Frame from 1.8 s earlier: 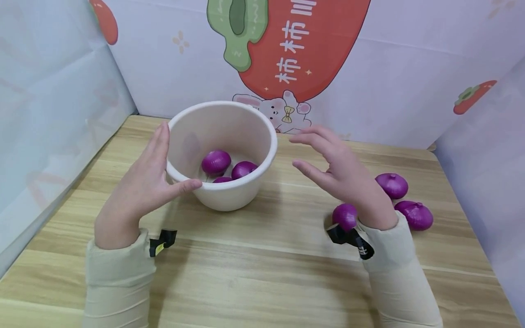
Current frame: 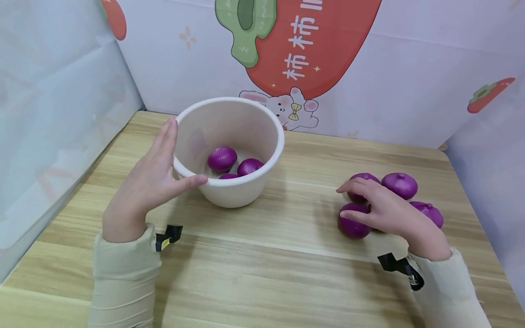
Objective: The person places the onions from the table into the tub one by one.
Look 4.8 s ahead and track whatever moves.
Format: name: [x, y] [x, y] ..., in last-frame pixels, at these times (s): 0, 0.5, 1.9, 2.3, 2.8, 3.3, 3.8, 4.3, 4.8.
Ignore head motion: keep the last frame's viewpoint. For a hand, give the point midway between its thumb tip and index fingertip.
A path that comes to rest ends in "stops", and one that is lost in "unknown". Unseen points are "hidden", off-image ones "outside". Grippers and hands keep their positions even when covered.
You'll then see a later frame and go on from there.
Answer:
purple onion: [354, 220] [354, 220] [355, 220] [355, 216] [355, 210] [354, 206] [355, 203] [355, 197] [346, 190]
right hand: [341, 205] [344, 208] [344, 223] [344, 219] [345, 210] [343, 207] [344, 204] [342, 198] [333, 191]

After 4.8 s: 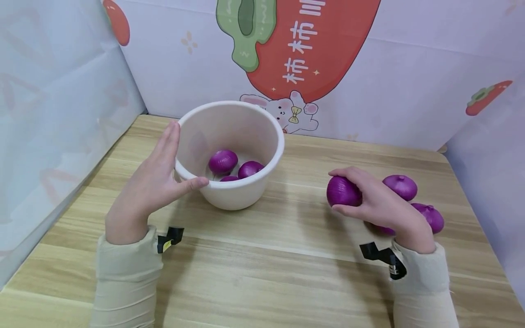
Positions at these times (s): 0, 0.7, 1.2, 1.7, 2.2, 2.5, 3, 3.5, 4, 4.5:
purple onion: [344, 191] [337, 182] [331, 175] [326, 169] [321, 163] [319, 159] [308, 154] [293, 151] [278, 149] [262, 143]
right hand: [332, 192] [324, 181] [318, 175] [313, 170] [309, 163] [307, 159] [298, 153] [285, 149] [270, 148] [252, 142]

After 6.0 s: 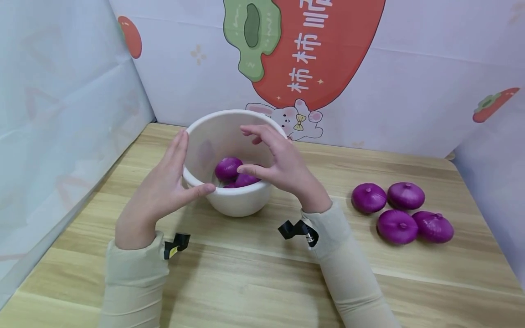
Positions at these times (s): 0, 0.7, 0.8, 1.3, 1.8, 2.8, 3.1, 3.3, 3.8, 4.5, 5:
right hand: [239, 149] [244, 152] [249, 150] [285, 149] [316, 160] [354, 162] [360, 172] [363, 175] [364, 187] [357, 195] [354, 198]

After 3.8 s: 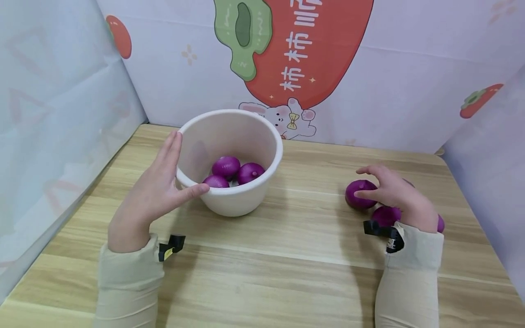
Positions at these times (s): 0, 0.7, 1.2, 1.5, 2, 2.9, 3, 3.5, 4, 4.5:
right hand: [357, 183] [350, 192] [348, 195] [349, 197] [346, 197] [342, 195] [341, 194] [341, 190] [341, 188] [339, 186]

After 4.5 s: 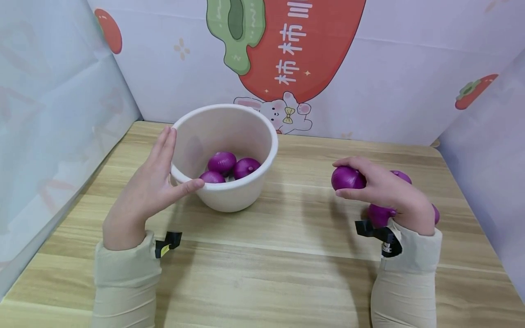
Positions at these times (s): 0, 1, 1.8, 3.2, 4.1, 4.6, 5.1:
purple onion: [349, 180] [345, 179] [333, 173] [299, 160] [252, 145] [232, 146] [230, 164]
right hand: [335, 180] [331, 179] [318, 174] [281, 163] [231, 149] [214, 149] [242, 145]

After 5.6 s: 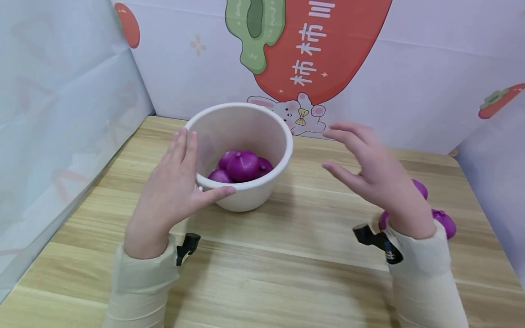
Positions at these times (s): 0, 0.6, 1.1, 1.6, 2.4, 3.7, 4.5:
purple onion: [396, 224] [396, 224] [396, 224] [396, 224] [398, 226] [394, 224] [399, 214]
right hand: [325, 152] [391, 164] [402, 183] [400, 212] [395, 224] [387, 223] [392, 213]

